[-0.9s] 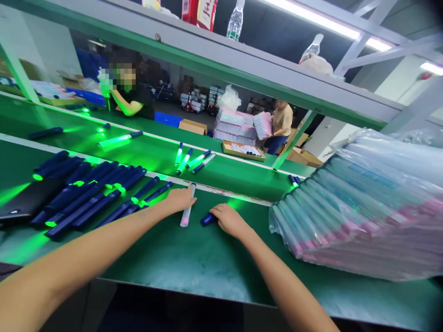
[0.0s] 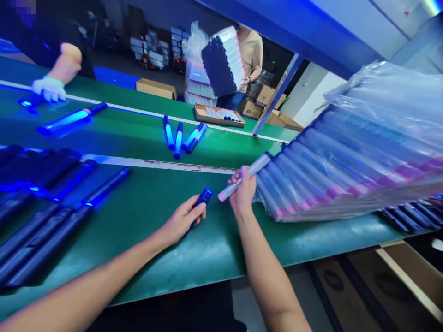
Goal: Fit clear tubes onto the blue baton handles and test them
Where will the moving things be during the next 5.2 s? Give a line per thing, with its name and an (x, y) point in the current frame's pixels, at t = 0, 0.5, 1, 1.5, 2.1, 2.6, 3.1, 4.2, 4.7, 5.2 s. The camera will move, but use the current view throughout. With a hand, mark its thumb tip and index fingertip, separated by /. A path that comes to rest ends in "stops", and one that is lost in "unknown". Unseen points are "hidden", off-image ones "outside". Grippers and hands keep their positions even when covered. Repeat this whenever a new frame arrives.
dark blue baton handle: (196, 210) (202, 219) (203, 220) (195, 215) (190, 161) hidden hidden hidden hidden hidden
clear tube with pink end: (245, 177) (246, 179) (245, 171) (223, 171) (205, 129) hidden hidden hidden hidden hidden
large clear plastic bag of tubes: (360, 152) (360, 152) (360, 152) (360, 152) (360, 152) (347, 168) (359, 154) (417, 135) stops
bunch of clear tubes with pink ends: hidden hidden hidden hidden hidden hidden outside (422, 100) (409, 106) (404, 108)
left hand: (206, 204)/(208, 207) (213, 214)/(211, 222) (210, 217)/(213, 220) (198, 213)/(209, 209) (198, 138)/(195, 141) outside outside (439, 103)/(406, 57) outside/(390, 82) outside/(396, 70)
right hand: (243, 166)/(241, 169) (252, 166)/(247, 171) (243, 162)/(239, 164) (206, 174)/(207, 168) (233, 186)/(239, 168) outside outside/(437, 123) outside/(408, 119) (441, 88)/(406, 110) outside/(424, 99)

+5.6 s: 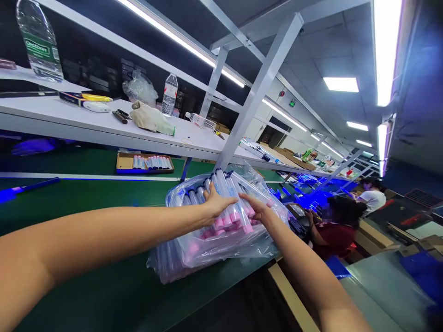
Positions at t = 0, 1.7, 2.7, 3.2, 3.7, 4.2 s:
bunch of clear tubes with pink ends: (227, 203) (128, 272) (153, 270) (141, 267) (121, 261) (97, 288)
left hand: (239, 194)/(212, 179) (111, 273)/(107, 251) unknown
right hand: (236, 191)/(231, 198) (112, 262)/(129, 246) unknown

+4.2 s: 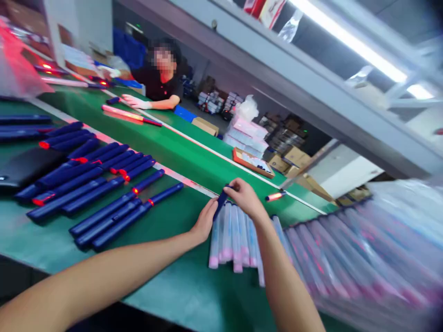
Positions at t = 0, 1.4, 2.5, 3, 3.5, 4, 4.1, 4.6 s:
dark blue baton handle: (166, 194) (166, 194) (166, 194) (166, 194) (166, 194) (169, 191) (178, 188) (212, 216)
dark blue baton handle: (221, 202) (233, 252) (226, 260) (236, 257) (223, 240) (240, 197) stops
clear tube with pink end: hidden (272, 220) (279, 221) (287, 233) (256, 192) (239, 177) stops
clear tube with pink end: hidden hidden hidden hidden hidden (255, 253) (254, 253) (274, 228)
left hand: (218, 203)/(222, 202) (228, 245)/(224, 253) (221, 247)/(229, 256) (234, 251)/(236, 256) (234, 201)/(229, 211) (188, 188)/(184, 184) (195, 188)/(191, 182) (221, 210)/(221, 204)
right hand: (225, 186)/(228, 187) (268, 206)/(266, 209) (284, 204)/(273, 198) (280, 215)/(276, 209) (256, 203)/(257, 194) (255, 242)/(259, 230) (253, 241)/(258, 229) (270, 216)/(268, 206)

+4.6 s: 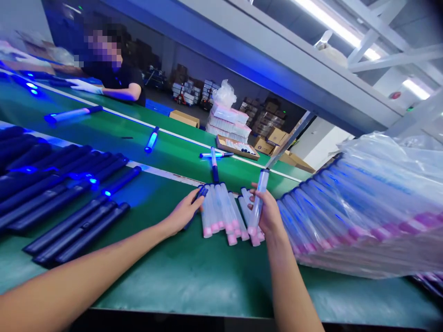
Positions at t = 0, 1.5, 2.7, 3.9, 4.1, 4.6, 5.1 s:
dark blue baton handle: (195, 205) (205, 248) (195, 186) (213, 175) (213, 175) (213, 175) hidden
clear tube with pink end: (258, 203) (251, 199) (203, 157) (224, 164) (224, 164) (224, 164) hidden
clear tube with pink end: hidden hidden hidden (262, 207) (261, 205) (265, 205) (260, 195)
left hand: (204, 197)/(204, 191) (216, 231)/(225, 246) (204, 168)/(198, 167) (224, 235)/(222, 243) (224, 241)/(222, 251) (225, 240)/(224, 247) (223, 244)/(225, 243)
right hand: (253, 192)/(251, 185) (253, 187)/(251, 180) (260, 198)/(261, 195) (281, 193)/(271, 191) (277, 194)/(268, 190) (274, 195)/(268, 190) (272, 183)/(264, 177)

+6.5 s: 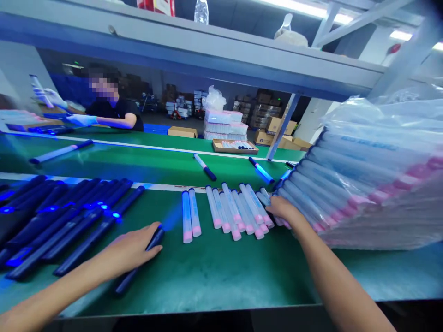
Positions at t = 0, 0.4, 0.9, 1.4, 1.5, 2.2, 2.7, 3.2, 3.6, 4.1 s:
dark blue baton handle: (141, 259) (184, 218) (214, 238) (211, 237) (210, 235) (206, 250) (211, 247) (209, 256) (191, 250) (176, 185)
clear tube with pink end: (274, 207) (268, 180) (244, 192) (246, 193) (246, 194) (241, 197) (245, 193) (240, 200) (221, 200) (175, 155)
left hand: (161, 243)/(162, 227) (195, 204)/(196, 196) (223, 235)/(227, 235) (224, 233)/(226, 229) (225, 234)/(224, 225) (221, 238)/(229, 243) (222, 242)/(228, 238) (222, 243)/(230, 243) (219, 241)/(229, 249) (183, 162)/(179, 168)
right hand: (267, 208)/(267, 204) (262, 173)/(260, 170) (246, 185)/(245, 180) (246, 185)/(245, 184) (247, 184)/(246, 188) (242, 189)/(244, 199) (260, 169)/(253, 169) (251, 174)/(246, 174) (229, 192)/(227, 191) (248, 196)/(252, 189)

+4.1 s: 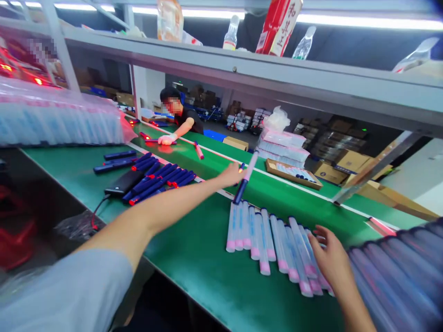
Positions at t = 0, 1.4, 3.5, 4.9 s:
clear tube with pink end: (251, 166) (249, 178) hidden hidden
dark blue baton handle: hidden (250, 276) (287, 206) hidden
clear tube with pink end: hidden (312, 229) (289, 190) hidden
dark blue baton handle: hidden (218, 201) (218, 201) (259, 258)
clear tube with pink end: hidden hidden (291, 247) (321, 226)
left hand: (250, 173)/(243, 177) (276, 265)/(277, 264) (225, 190)/(222, 187) (270, 254)/(263, 265)
right hand: (308, 234)/(312, 228) (314, 225)/(311, 220) (286, 233)/(286, 229) (309, 218)/(307, 222)

